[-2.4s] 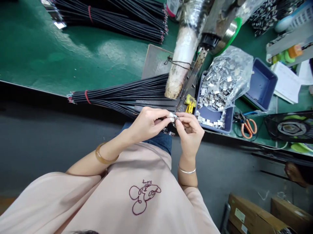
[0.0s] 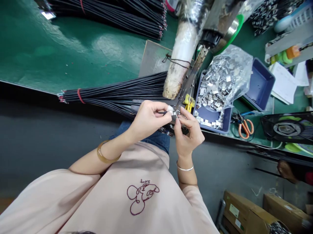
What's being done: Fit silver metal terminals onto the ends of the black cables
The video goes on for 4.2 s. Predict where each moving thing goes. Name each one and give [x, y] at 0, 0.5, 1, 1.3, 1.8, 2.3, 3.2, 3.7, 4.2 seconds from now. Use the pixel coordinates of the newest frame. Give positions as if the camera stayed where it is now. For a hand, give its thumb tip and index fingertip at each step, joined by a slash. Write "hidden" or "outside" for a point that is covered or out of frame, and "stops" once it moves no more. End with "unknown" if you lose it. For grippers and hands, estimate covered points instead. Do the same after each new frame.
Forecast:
silver metal terminal: [177, 112] [177, 112] [177, 113] [177, 112] [172, 123] [173, 120] [176, 117] [177, 111] [176, 115]
black cable: [161, 112] [162, 113] [162, 115] [161, 115] [158, 119] [157, 121] [160, 118] [160, 112] [161, 117]
left hand: [171, 114]/[168, 120] [170, 115]/[170, 120] [170, 116]/[168, 121] [170, 115]/[168, 121] [169, 125]/[171, 124] [165, 123]/[171, 120] [170, 121]/[168, 126] [172, 113]/[171, 119] [170, 120]/[168, 125]
right hand: [177, 121]/[176, 119] [177, 119]/[177, 119] [176, 119]/[177, 119] [174, 119]/[175, 119] [170, 126]/[167, 124] [171, 123]/[171, 123] [178, 125]/[179, 124] [177, 119]/[176, 119] [179, 122]/[180, 123]

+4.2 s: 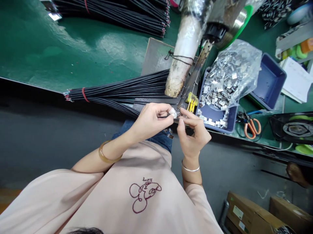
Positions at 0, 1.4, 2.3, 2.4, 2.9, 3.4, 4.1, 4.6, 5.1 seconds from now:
silver metal terminal: hidden [202, 127] [175, 114] [175, 114] [182, 116] [180, 117] [177, 113] [179, 109] [179, 110]
black cable: hidden [163, 120] [159, 118] [158, 118] [160, 120] [158, 117] [159, 114] [163, 110] [163, 112]
left hand: [172, 118]/[170, 124] [169, 117]/[172, 120] [172, 119]/[170, 122] [172, 119]/[169, 122] [172, 121]/[169, 125] [172, 118]/[171, 121] [173, 115]/[169, 121] [173, 111]/[169, 117] [172, 113]/[170, 118]
right hand: [181, 121]/[182, 121] [204, 114]/[208, 120] [176, 121]/[174, 121] [178, 121]/[176, 119] [188, 122]/[185, 123] [183, 125]/[184, 124] [176, 125]/[177, 124] [179, 118]/[178, 117] [178, 117]/[177, 116]

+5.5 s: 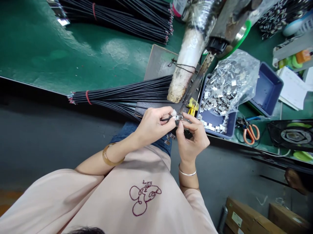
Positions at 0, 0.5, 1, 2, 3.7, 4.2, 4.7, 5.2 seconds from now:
silver metal terminal: [179, 118] [180, 116] [181, 122] [180, 117] [176, 135] hidden hidden hidden
silver metal terminal: hidden hidden hidden hidden hidden [202, 109] [197, 133] [178, 119]
black cable: [165, 119] [166, 118] [166, 122] [164, 120] [164, 133] hidden hidden hidden
black cable: hidden hidden hidden hidden hidden [169, 102] [165, 122] [162, 121]
left hand: [173, 119]/[171, 124] [172, 118]/[171, 123] [172, 123]/[174, 126] [175, 121]/[172, 126] [169, 136]/[168, 142] [168, 112]/[168, 113] [170, 124]/[173, 126] [175, 123]/[174, 125]
right hand: [179, 124]/[180, 124] [180, 121]/[179, 121] [187, 120]/[189, 122] [181, 125]/[181, 124] [220, 142]/[215, 140] [205, 108]/[207, 110] [206, 124]/[211, 131] [179, 122]/[178, 122]

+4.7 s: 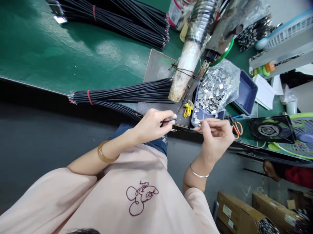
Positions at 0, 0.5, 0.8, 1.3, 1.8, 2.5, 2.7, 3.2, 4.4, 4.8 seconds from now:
silver metal terminal: [195, 129] [178, 116] [178, 117] [179, 116] [183, 119] [179, 115] [180, 113] [181, 113] [182, 114] [182, 121]
left hand: [171, 122]/[173, 124] [175, 120]/[174, 123] [175, 121]/[174, 123] [174, 120]/[169, 126] [174, 122]/[172, 124] [174, 117]/[171, 122] [175, 116]/[172, 120] [175, 116]/[171, 121] [174, 116]/[172, 121] [175, 122]/[176, 125]
right hand: [202, 120]/[207, 126] [179, 120]/[178, 120] [178, 121]/[178, 121] [180, 123]/[178, 120] [182, 124]/[183, 123] [177, 124]/[177, 122] [180, 120]/[179, 117] [179, 118]/[180, 117] [190, 119]/[191, 121] [192, 118]/[193, 120]

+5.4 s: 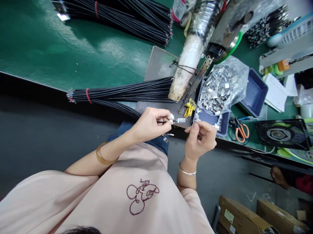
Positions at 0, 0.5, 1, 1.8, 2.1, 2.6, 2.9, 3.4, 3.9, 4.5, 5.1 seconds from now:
silver metal terminal: [181, 120] [179, 119] [180, 116] [180, 113] [179, 122] hidden hidden hidden hidden hidden hidden
black cable: [163, 122] [163, 123] [164, 117] [166, 114] [166, 123] [162, 125] hidden hidden hidden hidden hidden
black cable: hidden hidden hidden hidden hidden hidden hidden hidden [158, 102] [167, 126] [164, 121]
left hand: [170, 124]/[170, 126] [173, 124]/[167, 127] [174, 119]/[171, 123] [175, 117]/[173, 120] [172, 125]/[171, 130] [170, 126]/[172, 128] [158, 95]/[161, 92] [160, 98]/[159, 97] [160, 102]/[160, 104] [171, 127]/[170, 128] [170, 124]/[170, 127]
right hand: [191, 124]/[193, 121] [179, 122]/[178, 125] [184, 123]/[185, 123] [178, 124]/[179, 126] [200, 124]/[202, 125] [212, 92]/[211, 94] [209, 105]/[208, 108] [245, 122]/[246, 122] [223, 121]/[223, 124] [206, 119]/[207, 120] [215, 119]/[217, 123]

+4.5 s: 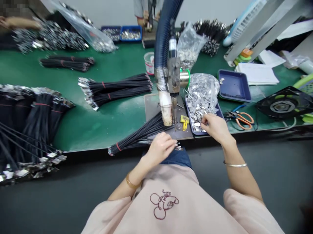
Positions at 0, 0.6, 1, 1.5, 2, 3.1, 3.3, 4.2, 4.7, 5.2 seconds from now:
silver metal terminal: hidden [202, 122] [180, 136] [177, 137] [178, 134] [178, 131] stops
black cable: [174, 144] [170, 142] [166, 141] [167, 141] [165, 139] [167, 135] stops
left hand: [176, 144]/[177, 145] [175, 142]/[176, 144] [176, 139]/[175, 140] [176, 140]/[176, 142] [176, 138]/[176, 140] [176, 135]/[177, 136] [175, 134]/[177, 135] [176, 135]/[175, 138] stops
right hand: [203, 124]/[204, 125] [205, 125]/[207, 128] [184, 139]/[182, 139] [179, 139]/[178, 140] [183, 138]/[180, 137] [182, 138]/[181, 139] [181, 137]/[181, 138] stops

